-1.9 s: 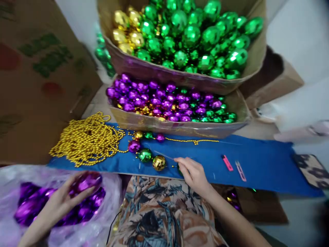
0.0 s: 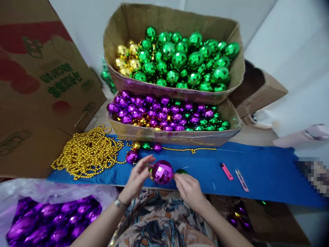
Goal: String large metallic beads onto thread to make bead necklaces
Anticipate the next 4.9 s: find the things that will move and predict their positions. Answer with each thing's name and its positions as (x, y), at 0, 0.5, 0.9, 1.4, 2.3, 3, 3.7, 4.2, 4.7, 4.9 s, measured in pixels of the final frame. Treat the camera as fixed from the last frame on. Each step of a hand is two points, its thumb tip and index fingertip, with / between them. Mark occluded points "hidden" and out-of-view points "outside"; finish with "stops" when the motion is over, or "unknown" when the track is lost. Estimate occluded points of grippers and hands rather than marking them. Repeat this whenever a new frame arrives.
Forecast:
long beading needle: (174, 174) (157, 160) (152, 160) (159, 158) (197, 163) (208, 156) (301, 145) (229, 143) (190, 147) (184, 149)
large purple faceted bead: (162, 172) (168, 167) (164, 167) (170, 166) (191, 162) (199, 176) (183, 169) (182, 172) stops
gold faceted bead: hidden hidden hidden hidden hidden hidden hidden hidden (163, 117) (170, 128)
multicolored bead necklace strand: (138, 159) (138, 159) (138, 159) (138, 159) (138, 159) (157, 170) (144, 169) (149, 172) stops
tiny gold spacer bead: hidden hidden (144, 153) (157, 155) hidden hidden (202, 169) (202, 169) (202, 169) hidden
left hand: (148, 166)/(150, 155) (130, 150)/(129, 151) (143, 152)/(144, 150) (156, 154)/(155, 153) (190, 156)/(189, 157) (196, 183)/(201, 164) (173, 168)/(182, 160) (143, 123)/(147, 119) (164, 113)/(164, 107) (166, 125)/(166, 122)
right hand: (177, 179)/(173, 178) (181, 176)/(177, 175) (179, 176)/(175, 175) (184, 175)/(180, 175) (202, 165)/(198, 162) (210, 157)/(204, 157) (285, 152)/(279, 155) (231, 155)/(223, 155) (202, 160)/(195, 157) (198, 165)/(192, 161)

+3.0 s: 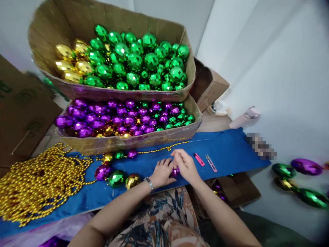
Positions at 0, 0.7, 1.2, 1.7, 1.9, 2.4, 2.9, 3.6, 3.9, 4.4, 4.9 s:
long beading needle: (175, 154) (239, 127) (192, 136) (159, 148) (152, 153) (152, 162) (150, 161) (158, 165) (149, 154) (148, 156) (142, 161)
large purple faceted bead: (175, 172) (160, 170) (159, 173) stops
gold faceted bead: hidden hidden hidden (123, 123) (131, 135) (137, 147) (135, 147) (147, 158) (160, 163) (158, 165) (153, 168)
multicolored bead necklace strand: (129, 181) (115, 184) (121, 187) stops
left hand: (174, 180)/(175, 161) (149, 172)/(158, 161) (109, 133)/(114, 127) (121, 120)/(123, 113) (125, 134)/(128, 128) (131, 143)/(133, 138) (133, 146)/(130, 140) (147, 161)/(140, 148) (129, 162)/(128, 151) (98, 161)/(97, 163) (93, 152)/(96, 153)
right hand: (176, 154)/(172, 155) (231, 135)/(228, 138) (194, 148)/(190, 148) (170, 159)/(164, 157) (166, 165)/(160, 163) (165, 172)/(159, 169) (167, 174)/(161, 170) (165, 172)/(159, 171) (168, 172)/(164, 170) (167, 173)/(163, 171) (164, 175)/(159, 175)

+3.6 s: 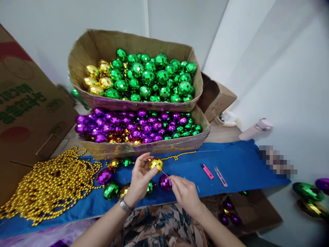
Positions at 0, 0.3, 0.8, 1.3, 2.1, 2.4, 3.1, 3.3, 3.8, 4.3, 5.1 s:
long beading needle: (166, 174) (158, 162) (156, 164) (151, 168) (153, 169) (180, 174) (182, 162) (180, 162) (175, 158) (171, 162) (175, 171)
gold faceted bead: (156, 165) (168, 172) (166, 173) (161, 177) (164, 176) (175, 173) (183, 178) stops
green faceted bead: hidden hidden hidden hidden hidden hidden hidden (178, 133) (167, 140) (162, 148) (168, 162)
tiny gold spacer bead: hidden hidden hidden (104, 157) (148, 163) hidden hidden hidden hidden hidden hidden
left hand: (157, 168)/(149, 155) (140, 168)/(139, 157) (108, 166)/(107, 168) (105, 157)/(107, 158) (147, 166)/(148, 163) (169, 166)/(169, 167) (182, 134)/(181, 131) (180, 138)/(182, 133) (170, 146)/(167, 132) (163, 154)/(163, 140) (170, 169)/(163, 150)
right hand: (173, 181)/(167, 179) (176, 181)/(172, 179) (175, 182)/(171, 180) (172, 184)/(167, 184) (176, 184)/(171, 180) (183, 177)/(179, 177) (185, 168)/(180, 167) (183, 171)/(177, 167) (186, 171)/(181, 170) (184, 176)/(178, 174) (180, 175)/(176, 175)

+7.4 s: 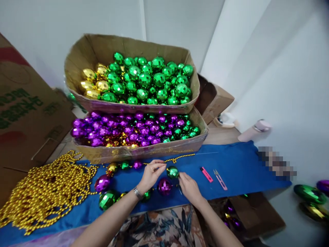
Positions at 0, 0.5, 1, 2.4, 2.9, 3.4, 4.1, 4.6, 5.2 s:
long beading needle: (178, 176) (168, 167) (159, 170) (174, 170) (179, 156) (211, 150) (213, 155) (228, 169) (228, 169)
green faceted bead: (173, 172) hidden hidden (180, 189) stops
smaller purple faceted bead: hidden (142, 139) hidden (171, 165) (177, 173) (179, 173) (177, 180) stops
multicolored bead necklace strand: (122, 198) (122, 198) (122, 198) (122, 198) (122, 198) (147, 181) (155, 178) (149, 180) (149, 180)
left hand: (166, 167)/(167, 166) (149, 143)/(149, 138) unknown
right hand: (181, 176)/(177, 174) (173, 174)/(169, 172) (173, 180)/(167, 178) (176, 174)/(173, 173) (186, 156)/(183, 156) (231, 140)/(226, 146) (239, 145)/(231, 151) (213, 153)/(212, 149) (196, 153)/(194, 154)

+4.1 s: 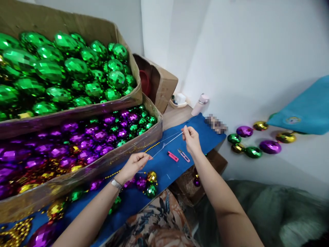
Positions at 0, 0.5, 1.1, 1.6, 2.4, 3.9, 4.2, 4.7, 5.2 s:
long beading needle: (175, 138) (189, 144) stops
large purple faceted bead: (130, 182) (130, 182) (130, 182) (130, 182) (130, 182) (107, 221) (116, 229) (123, 242) (140, 209)
gold faceted bead: (152, 178) (152, 178) (152, 178) (152, 178) (152, 178) hidden (129, 207) (118, 228) hidden
green faceted bead: (151, 190) (151, 190) (151, 190) (151, 190) (151, 190) (114, 201) (121, 205) (100, 231) (142, 196)
smaller purple faceted bead: (141, 183) (141, 183) (141, 183) (141, 183) (127, 215) hidden hidden hidden (129, 222)
multicolored bead necklace strand: (105, 202) (107, 202) (109, 199) (104, 208) outside hidden hidden hidden outside
left hand: (150, 157)/(152, 160) (143, 154)/(143, 159) (144, 160)/(143, 163) (134, 157)/(133, 158) (134, 166)/(131, 168) (89, 147)/(83, 161) (85, 151)/(81, 162) (123, 194)/(123, 195) (142, 198)/(131, 215)
right hand: (185, 125)/(182, 132) (170, 139)/(170, 135) (159, 143)/(158, 145) (160, 142)/(159, 142) (130, 158)/(130, 155) unknown

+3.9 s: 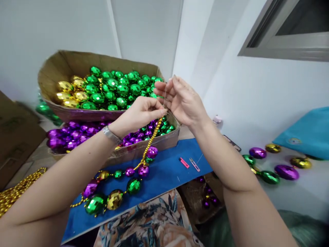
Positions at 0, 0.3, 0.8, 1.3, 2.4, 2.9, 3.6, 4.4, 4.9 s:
large purple faceted bead: (143, 170) (148, 176) (149, 186) (153, 188) (144, 179) (145, 179) (148, 178) (149, 179) (134, 174)
gold faceted bead: hidden (155, 169) (145, 182) hidden hidden hidden (153, 167) (151, 168) (137, 162)
green faceted bead: (149, 160) (153, 163) (138, 175) (157, 179) hidden hidden hidden hidden (139, 148)
smaller purple faceted bead: (152, 152) (152, 156) (144, 172) (157, 172) hidden hidden (152, 155) (148, 156) (144, 132)
multicolored bead necklace strand: (115, 200) (112, 205) (113, 214) (122, 208) (119, 200) (120, 198) (118, 200) (120, 195) (126, 186)
left hand: (167, 112)/(163, 117) (165, 113)/(161, 117) (160, 149)/(158, 153) (168, 157)/(160, 166) (150, 157)/(157, 155) (152, 157)/(155, 157) (138, 155)/(137, 161) (141, 147)/(142, 151) (139, 112)/(138, 116)
right hand: (176, 70)/(169, 89) (168, 54)/(165, 73) (195, 5)/(195, 16) (121, 153)/(122, 157) (154, 157)/(153, 161) (158, 150)/(154, 154) (158, 153)/(160, 158) (157, 155)/(155, 151) (156, 119)/(164, 124)

